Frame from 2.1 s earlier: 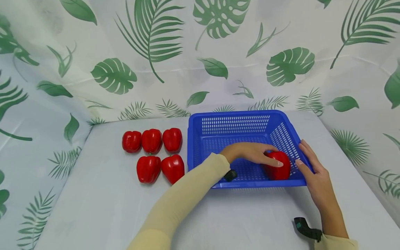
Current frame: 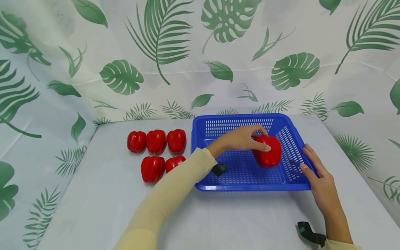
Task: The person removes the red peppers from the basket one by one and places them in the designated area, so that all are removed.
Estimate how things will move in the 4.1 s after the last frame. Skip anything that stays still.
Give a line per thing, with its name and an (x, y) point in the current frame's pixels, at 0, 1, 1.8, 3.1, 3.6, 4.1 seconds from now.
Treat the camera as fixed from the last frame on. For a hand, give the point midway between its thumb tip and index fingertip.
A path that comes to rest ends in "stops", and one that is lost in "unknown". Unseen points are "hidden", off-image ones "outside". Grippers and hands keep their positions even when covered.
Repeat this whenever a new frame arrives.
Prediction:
red bell pepper: (267, 151) (248, 143) (226, 137) (160, 138) (134, 148) (128, 160)
left hand: (273, 144) (254, 135) (230, 128) (165, 127) (135, 138) (129, 152)

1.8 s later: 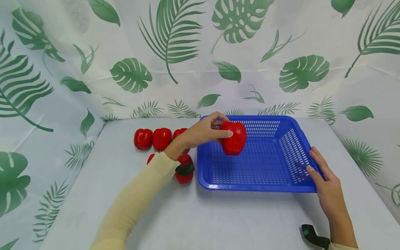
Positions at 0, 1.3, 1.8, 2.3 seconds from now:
red bell pepper: (233, 138) (167, 136) (141, 145) (134, 157)
left hand: (237, 128) (172, 126) (143, 136) (136, 149)

